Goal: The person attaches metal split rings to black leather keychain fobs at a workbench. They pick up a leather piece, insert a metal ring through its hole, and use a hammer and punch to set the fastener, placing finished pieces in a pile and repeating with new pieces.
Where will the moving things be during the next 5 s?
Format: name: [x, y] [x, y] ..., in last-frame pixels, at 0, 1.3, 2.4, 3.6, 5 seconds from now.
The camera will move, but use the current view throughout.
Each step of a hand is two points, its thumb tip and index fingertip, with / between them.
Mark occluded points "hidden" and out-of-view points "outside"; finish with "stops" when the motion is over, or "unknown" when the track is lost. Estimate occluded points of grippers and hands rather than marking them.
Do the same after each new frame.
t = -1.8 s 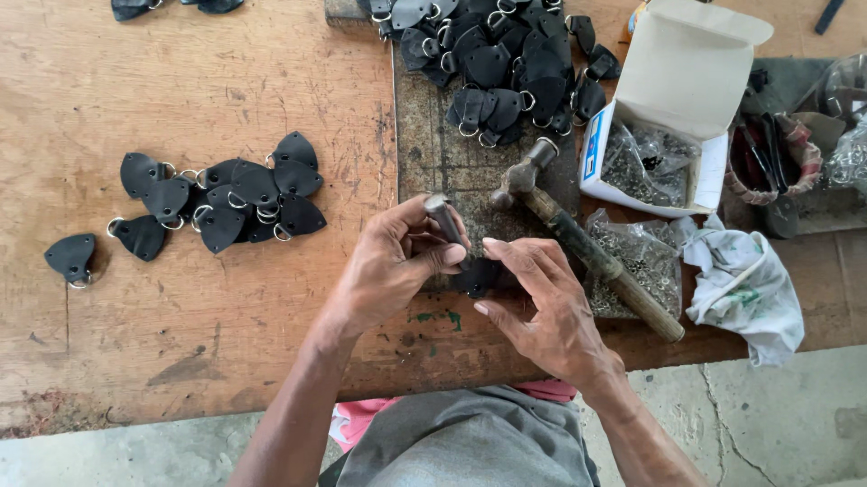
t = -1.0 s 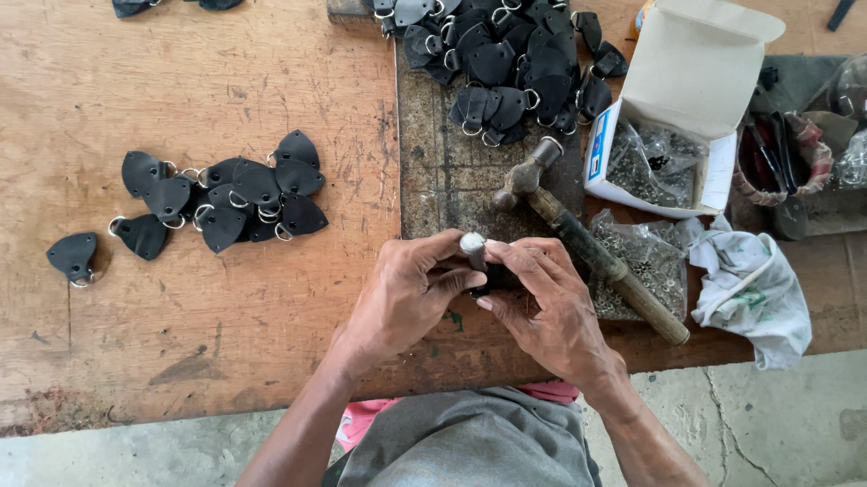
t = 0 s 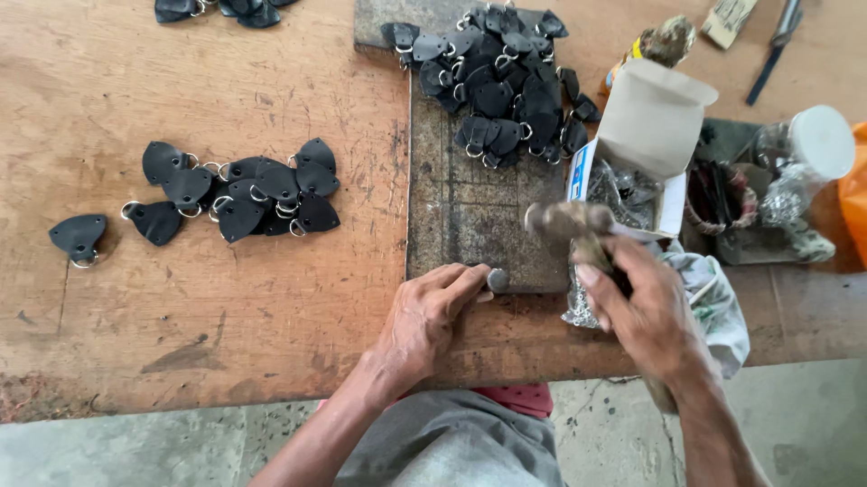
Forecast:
ball-peen hammer with wooden handle: [600, 264] [548, 224] [583, 256] stops
steel rod punch: [496, 281] [461, 230] [488, 219] stops
black leather fob with ring: hidden [480, 278] [445, 249] [279, 174] [279, 174]
black leather fob with ring: [504, 137] [504, 137] [504, 137] [504, 137] [539, 223]
left hand: [474, 302]/[488, 272] [472, 253]/[455, 252] [421, 263]/[446, 230] [474, 164]/[460, 159] [520, 244]/[530, 227]
right hand: [589, 272]/[583, 265] [534, 263]/[545, 223] [501, 290]/[508, 272] [573, 285]/[573, 275] [605, 292]/[608, 274]

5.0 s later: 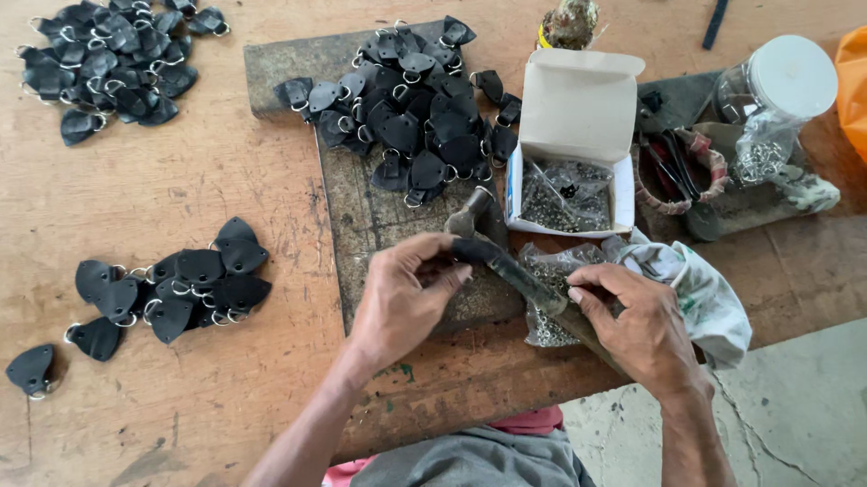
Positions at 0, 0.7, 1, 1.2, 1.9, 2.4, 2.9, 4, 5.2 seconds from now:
black leather fob with ring: [473, 250] [498, 265] [497, 267] [498, 268] [507, 308] [504, 273] [500, 263] [496, 259] [498, 314]
left hand: [461, 274]/[469, 254] [489, 295]/[482, 280] [492, 296]/[491, 283] [493, 303]/[487, 287] [486, 310]/[486, 314] [492, 292]/[489, 289] [488, 283]/[487, 281] [489, 284]/[488, 278] [439, 276]/[416, 255]
right hand: [574, 299]/[574, 278] [564, 303]/[564, 292] [508, 295]/[509, 284] [504, 289]/[503, 278] [549, 283]/[551, 265] [570, 209]/[566, 199] [577, 192]/[576, 181] [510, 281]/[501, 267] [505, 312]/[489, 298]

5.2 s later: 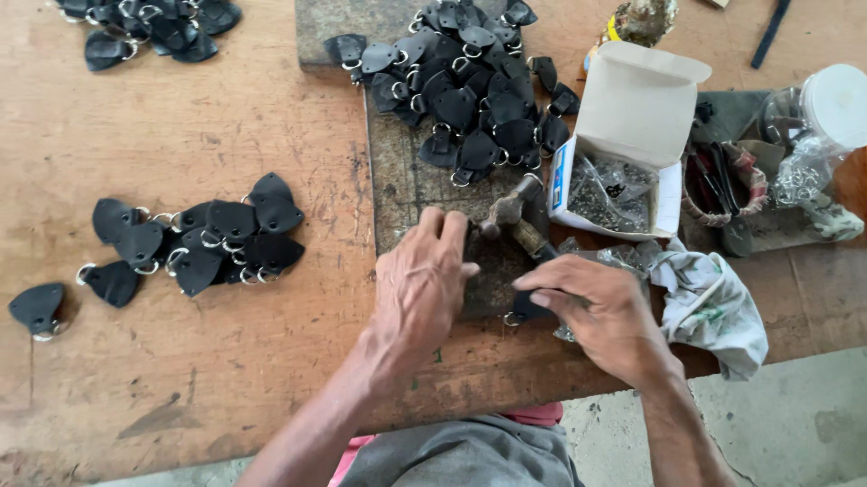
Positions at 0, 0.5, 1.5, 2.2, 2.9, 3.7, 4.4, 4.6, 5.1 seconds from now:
ball-peen hammer with wooden handle: [536, 246] [536, 246] [536, 246] [545, 242] [750, 430] [555, 254] stops
steel rod punch: hidden [384, 232] [445, 292] [454, 324] [460, 328] [411, 278] [496, 286] [496, 286] [500, 319]
black leather fob with ring: [530, 304] [461, 292] [470, 307] hidden hidden [459, 305] [489, 329] [480, 326] [133, 302]
left hand: [476, 259]/[453, 235] [399, 226]/[397, 225] [453, 310]/[451, 288] [442, 325]/[461, 293] [461, 316]/[463, 292] [445, 277]/[430, 274] [453, 262]/[446, 247] [457, 270]/[452, 255] [475, 307]/[485, 303]
right hand: [535, 303]/[521, 288] [454, 333]/[457, 252] [456, 341]/[461, 263] [538, 245]/[554, 227] outside/[854, 365] [489, 295]/[484, 255] [505, 344]/[505, 336] [500, 343]/[503, 338] [418, 282]/[394, 251]

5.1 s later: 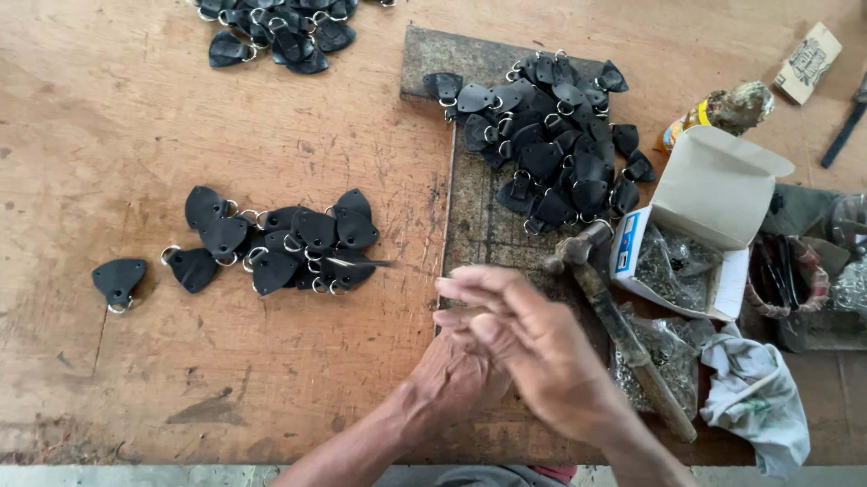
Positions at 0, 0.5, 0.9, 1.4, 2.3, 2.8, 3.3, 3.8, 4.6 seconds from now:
steel rod punch: [563, 379] [547, 394] [524, 376] [541, 388] stops
black leather fob with ring: [553, 207] [553, 207] [557, 204] [588, 311] [596, 366] [600, 375] [603, 340] [591, 327] [591, 305]
left hand: [516, 350]/[525, 348] [524, 317]/[519, 296] [550, 219]/[530, 198] [566, 309]/[559, 297] [563, 358]/[572, 347] [564, 359]/[587, 358] [567, 346]/[596, 326] [564, 336]/[564, 322] [560, 325]/[562, 309]
right hand: [487, 324]/[466, 288] [548, 433]/[552, 384] [539, 400]/[541, 376] [648, 372]/[652, 353] [655, 364]/[652, 355] [589, 365]/[610, 334] [655, 323]/[649, 309] [660, 269]/[659, 263] [616, 328]/[614, 317]

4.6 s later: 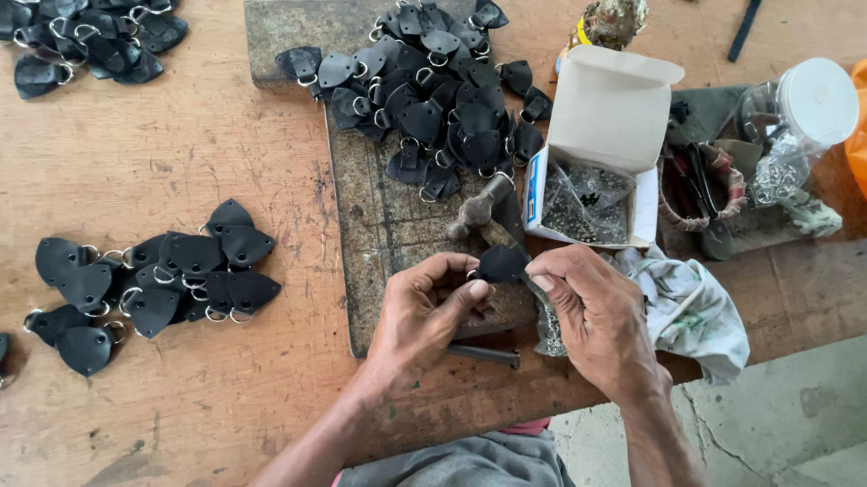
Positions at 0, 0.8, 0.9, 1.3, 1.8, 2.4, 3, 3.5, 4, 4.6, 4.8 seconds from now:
steel rod punch: [482, 353] [482, 353] [482, 353] [482, 353] [482, 353] [482, 353] [482, 353] [482, 353] [482, 353] [482, 353] [507, 363]
black leather fob with ring: [501, 264] [469, 243] [474, 246] [490, 261] [490, 278] [488, 286] [471, 243] [479, 252] [485, 261] [536, 259] [482, 291]
left hand: [483, 290]/[485, 272] [459, 260]/[453, 251] [461, 261]/[457, 250] [471, 277]/[473, 261] [462, 287]/[475, 281] [465, 298]/[478, 287] [452, 267]/[459, 249] [469, 280]/[471, 268] [481, 290]/[472, 278] [503, 342]/[487, 317] [467, 383]/[491, 341]
right hand: [537, 280]/[532, 269] [528, 290]/[515, 277] [532, 286]/[519, 274] [521, 287]/[513, 277] [495, 295]/[498, 289] [495, 290]/[514, 269] [494, 307]/[486, 299] [485, 274]/[483, 264] [484, 282]/[497, 259] [548, 268]/[552, 252] [499, 289]/[492, 271]

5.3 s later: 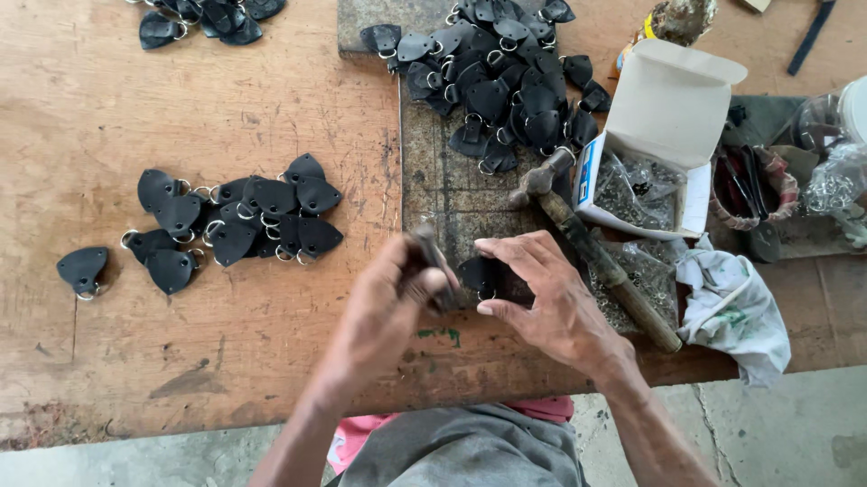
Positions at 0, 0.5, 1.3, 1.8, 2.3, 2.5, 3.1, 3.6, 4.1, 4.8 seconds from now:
ball-peen hammer with wooden handle: [589, 254] [589, 254] [589, 254] [559, 210] [633, 262] [809, 434] [590, 250] stops
steel rod punch: [436, 264] [451, 261] [473, 281] [488, 308] [490, 307] [491, 303] [448, 263] [446, 246] [473, 228] [474, 254]
black leather fob with ring: [482, 275] [481, 292] [477, 295] [477, 295] [477, 295] [477, 295] [477, 295] [479, 293] [507, 319] [487, 282]
left hand: [437, 278]/[439, 262] [465, 285]/[468, 267] [478, 301]/[477, 286] [468, 311]/[483, 284] [483, 304]/[487, 286] [485, 306]/[488, 287] [466, 277]/[460, 267] [462, 263]/[457, 255] [473, 253]/[465, 243] [327, 244]/[339, 188]
right hand: [475, 316]/[481, 242] [465, 333]/[484, 251] [538, 264]/[545, 223] [553, 225]/[576, 205] [627, 287]/[610, 266] outside [573, 269]/[582, 235] [486, 317]/[481, 276] [523, 326]/[527, 328] [480, 291]/[482, 272]

